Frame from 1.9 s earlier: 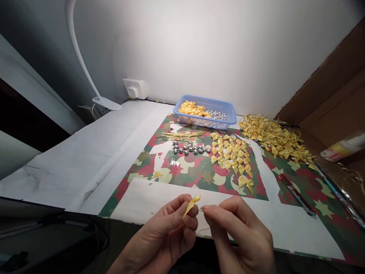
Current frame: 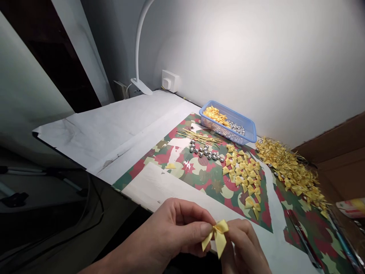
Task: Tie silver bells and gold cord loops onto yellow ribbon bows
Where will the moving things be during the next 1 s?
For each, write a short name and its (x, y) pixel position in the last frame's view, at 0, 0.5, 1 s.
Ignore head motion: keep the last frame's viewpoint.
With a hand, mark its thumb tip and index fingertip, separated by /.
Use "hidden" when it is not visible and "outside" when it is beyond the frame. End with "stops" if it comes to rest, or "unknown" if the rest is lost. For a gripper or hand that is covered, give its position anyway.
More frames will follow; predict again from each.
left hand: (220, 230)/(219, 235) (218, 227)/(213, 230) (217, 228)/(211, 232)

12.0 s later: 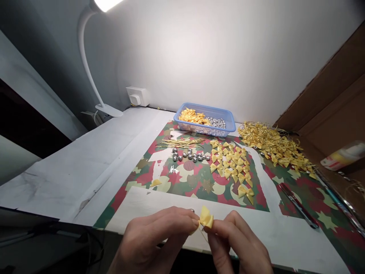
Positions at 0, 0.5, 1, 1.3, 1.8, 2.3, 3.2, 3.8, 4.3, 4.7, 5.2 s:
yellow ribbon bow: (205, 219) (205, 218) (206, 216) (202, 211) (196, 203) (196, 219) (192, 200) (196, 203) (197, 209) (197, 209) (197, 212)
silver bell: (192, 211) hidden hidden hidden (185, 220) (205, 237) (196, 211) (194, 218) (204, 220) (204, 222) (199, 224)
needle with thread: hidden hidden (196, 212) (204, 237) (208, 180) (236, 148) hidden hidden hidden hidden hidden

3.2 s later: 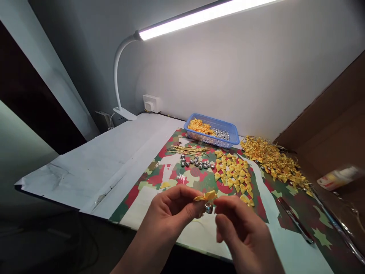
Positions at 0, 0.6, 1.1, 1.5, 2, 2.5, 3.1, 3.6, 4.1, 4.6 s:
yellow ribbon bow: (206, 198) (208, 202) (210, 207) (210, 206) (210, 209) (208, 207) (209, 209) (208, 211) (203, 231) (210, 234)
silver bell: (209, 208) (207, 215) (215, 217) (215, 219) (211, 220) (210, 220) (213, 220) (210, 224) (200, 243) (207, 244)
needle with thread: hidden hidden hidden hidden hidden hidden hidden hidden (255, 167) (270, 163)
left hand: (207, 200)/(205, 204) (208, 204)/(201, 214) (209, 209)/(203, 217) (211, 208)/(203, 220) (213, 210)/(202, 221) (210, 208)/(199, 220) (210, 210)/(200, 223) (210, 209)/(213, 213) (210, 224)/(208, 235) (209, 228)/(207, 241)
right hand: (220, 210)/(212, 207) (217, 218)/(215, 214) (208, 219)/(205, 214) (217, 217)/(215, 219) (211, 222)/(207, 220) unknown

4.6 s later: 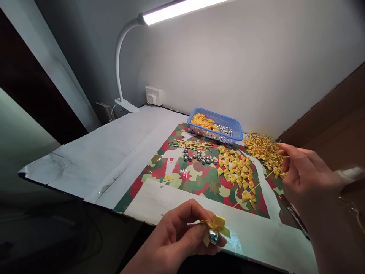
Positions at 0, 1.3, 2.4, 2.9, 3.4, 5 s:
yellow ribbon bow: (216, 227) (211, 227) (213, 217) (209, 205) (202, 195) (201, 187)
silver bell: (213, 237) (212, 237) hidden (207, 211) hidden (199, 193)
needle with thread: (276, 160) hidden hidden (232, 217) (231, 215) hidden
left hand: (215, 221)/(213, 233) (215, 224)/(214, 212) unknown
right hand: (291, 157)/(276, 147) (213, 226)/(203, 235) (223, 212)/(213, 229) (236, 209)/(228, 198) (236, 194)/(229, 182) unknown

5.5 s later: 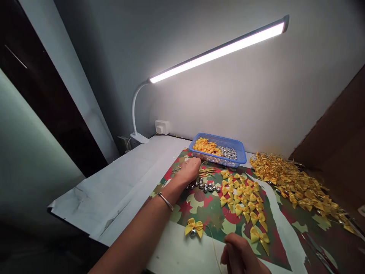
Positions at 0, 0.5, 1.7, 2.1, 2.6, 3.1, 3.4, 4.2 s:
needle with thread: hidden (220, 255) (226, 244) (216, 237) (215, 238) (213, 238) (219, 251) (216, 245)
gold cord: hidden (207, 168) (217, 250) (220, 258) (217, 262) (217, 262) (218, 267) (213, 264)

